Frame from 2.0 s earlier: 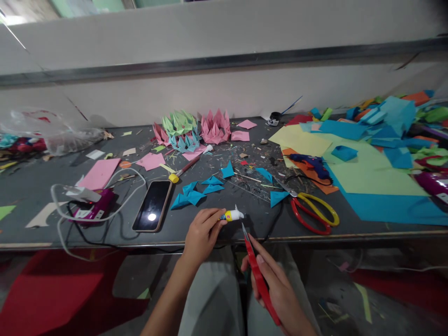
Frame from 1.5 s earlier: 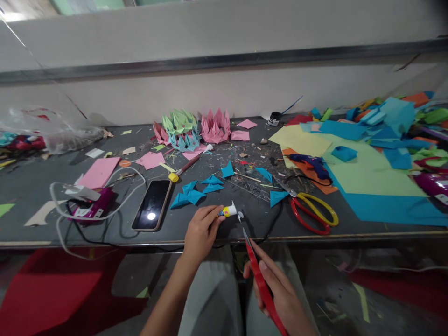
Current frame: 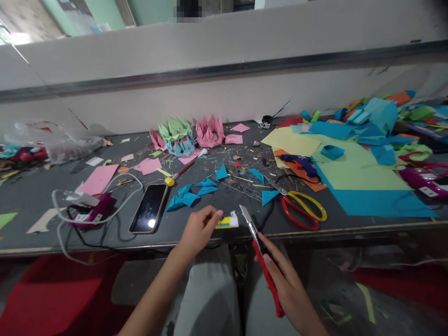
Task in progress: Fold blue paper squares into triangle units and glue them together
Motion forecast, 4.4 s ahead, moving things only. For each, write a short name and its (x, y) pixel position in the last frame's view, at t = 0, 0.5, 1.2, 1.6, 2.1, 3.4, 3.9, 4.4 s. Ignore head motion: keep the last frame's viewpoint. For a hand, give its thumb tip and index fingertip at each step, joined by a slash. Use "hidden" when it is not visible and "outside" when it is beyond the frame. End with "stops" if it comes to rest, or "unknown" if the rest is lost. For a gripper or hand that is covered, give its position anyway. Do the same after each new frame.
yellow glue stick: (226, 222) (226, 226) (226, 227) (228, 227) (218, 216) (224, 213) (219, 212) (213, 210)
red utility knife: (263, 264) (263, 280) (263, 278) (265, 282) (264, 285) (282, 287) (286, 288) (288, 260)
left hand: (219, 211)/(216, 223) (223, 225)/(220, 225) (225, 227)/(221, 227) (225, 227)/(222, 228) (214, 212)/(212, 216) (223, 202)/(216, 212) (219, 202)/(212, 210) (211, 200)/(210, 209)
right hand: (264, 253)/(259, 237) (261, 255)/(248, 243) (263, 258)/(248, 245) (263, 260)/(249, 246) (264, 267)/(250, 253) (276, 265)/(262, 251) (279, 267)/(263, 252) (275, 256)/(273, 233)

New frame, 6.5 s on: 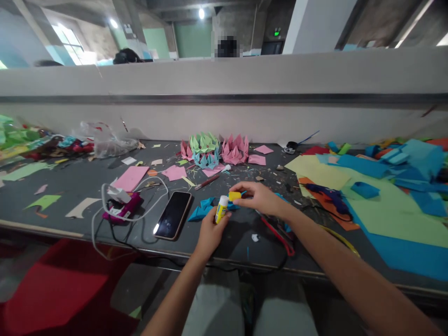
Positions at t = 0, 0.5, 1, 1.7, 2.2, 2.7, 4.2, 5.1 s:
yellow glue stick: (221, 209) (230, 220) (234, 227) (287, 165) (291, 176) stops
red utility knife: (277, 235) (277, 235) (277, 235) (277, 235) (277, 235) (277, 235) (266, 219) (267, 214)
yellow glue stick cap: (234, 195) (240, 211) (242, 220) (300, 160) (295, 167) stops
left hand: (230, 214)/(226, 216) (234, 224)/(232, 228) (234, 232)/(231, 235) (240, 227)/(233, 210) (235, 224)/(233, 213) (253, 251)/(257, 238) (245, 254)/(249, 238) (229, 228)/(223, 233)
right hand: (232, 202)/(228, 193) (242, 215)/(232, 208) (244, 221)/(233, 218) (296, 162)/(295, 154) (295, 170)/(292, 161) (268, 225)/(262, 219) (268, 224)/(262, 214) (269, 221)/(264, 212)

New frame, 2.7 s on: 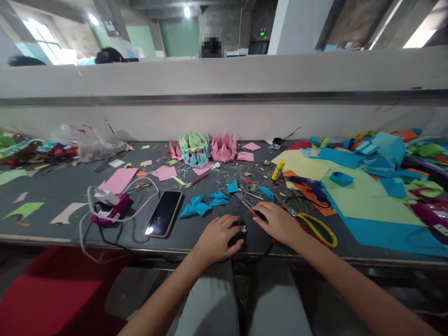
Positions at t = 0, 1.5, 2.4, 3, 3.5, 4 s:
red utility knife: (257, 215) (253, 213) (254, 210) (254, 210) (254, 210) (249, 197)
folded blue paper triangle unit: hidden hidden hidden (187, 213) (198, 207) (230, 201)
left hand: (241, 242)/(245, 230) (234, 246)/(238, 231) (217, 222)/(213, 228) (215, 222)/(219, 217) (200, 212)/(201, 202) (220, 208)/(226, 208)
right hand: (255, 217)/(249, 212) (255, 216)/(250, 208) (255, 214)/(252, 206) (256, 213)/(252, 204) (254, 214)/(250, 206) (244, 206)/(240, 199)

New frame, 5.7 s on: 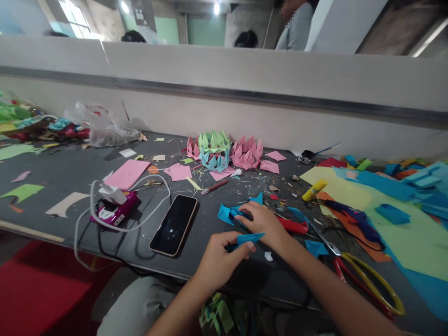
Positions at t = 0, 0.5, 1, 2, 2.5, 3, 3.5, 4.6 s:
yellow glue stick: (314, 190) (314, 190) (314, 190) (321, 184) (257, 284) (261, 272) (288, 247) (266, 238)
yellow glue stick cap: (321, 185) (321, 185) (321, 185) (335, 179) (296, 195) (258, 212) (219, 229) hidden
folded blue paper triangle unit: (249, 239) (243, 229) (243, 225) (234, 222) (226, 219) stops
folded blue paper triangle unit: (239, 215) (233, 215) (251, 224) (247, 230) stops
left hand: (252, 243)/(255, 250) (252, 231)/(252, 240) (250, 230)/(249, 230) (237, 223)/(235, 210) (254, 256)/(244, 273) unknown
right hand: (237, 216)/(238, 213) (240, 217)/(238, 220) (257, 228)/(249, 229) (323, 182)/(326, 182) (255, 274)/(248, 278) (258, 278)/(260, 267) (308, 256)/(278, 235) (281, 246)/(276, 245)

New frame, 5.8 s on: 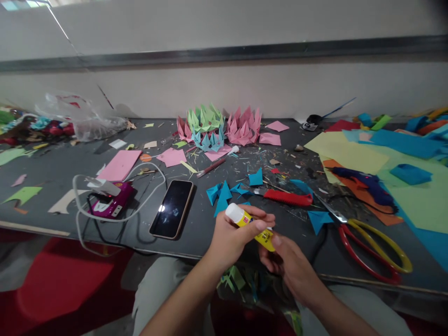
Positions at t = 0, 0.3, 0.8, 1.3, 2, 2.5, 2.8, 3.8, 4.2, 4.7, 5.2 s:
yellow glue stick: (251, 228) (256, 230) (319, 215) (325, 212) (265, 226) (262, 233) (259, 228) (290, 216) (273, 224) (275, 226) (268, 232)
folded blue paper triangle unit: (223, 199) (223, 199) (222, 194) (254, 212) (248, 234) (244, 234) (247, 235) (254, 242) (255, 244) stops
left hand: (268, 224)/(263, 216) (272, 229)/(269, 220) (234, 198)/(234, 202) (242, 212)/(243, 214) (247, 252)/(248, 238) (247, 258)/(249, 239) (246, 257)/(248, 239) (249, 240)/(249, 242) (252, 241)/(250, 238) (249, 240)/(250, 240) (248, 240)/(247, 242)
right hand: (269, 232)/(262, 255) (267, 238)/(256, 242) (324, 209)/(313, 209) (330, 211)/(315, 203) (258, 234)/(258, 223) (250, 240)/(255, 226) (250, 237)/(251, 226) (287, 221)/(286, 209) (268, 230)/(266, 215) (256, 232)/(269, 221) (253, 235)/(258, 232)

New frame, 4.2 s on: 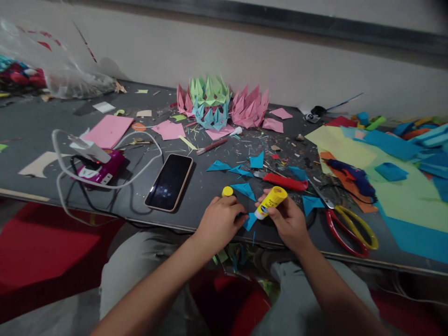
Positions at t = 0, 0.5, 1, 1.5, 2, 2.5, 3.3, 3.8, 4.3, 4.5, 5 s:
yellow glue stick: (270, 203) (271, 204) (264, 210) (285, 201) (293, 184) (290, 182) (282, 180) stops
folded blue paper triangle unit: (249, 221) (249, 222) (250, 222) (250, 220) (246, 219) (253, 211) (212, 195) (237, 211) (233, 210) stops
folded blue paper triangle unit: (244, 190) (244, 190) (244, 190) (244, 190) (244, 190) (244, 190) (239, 188) (244, 222) (246, 216) stops
left hand: (247, 218)/(245, 215) (245, 217)/(245, 217) (243, 217)/(242, 218) (247, 220)/(244, 217) (243, 226)/(243, 218) (242, 215)/(244, 211) (211, 197)/(216, 191) (226, 218)/(236, 215) (229, 226)/(238, 222) (229, 226)/(237, 222) (230, 229)/(236, 227)
right hand: (266, 207)/(264, 194) (254, 209)/(267, 200) (250, 211)/(256, 209) (280, 198)/(288, 197) (298, 185)/(304, 186) (280, 185)/(285, 174) (249, 192)/(241, 187) (257, 229)/(243, 231) (260, 222)/(248, 225) (259, 220)/(246, 222) (259, 218)/(243, 221)

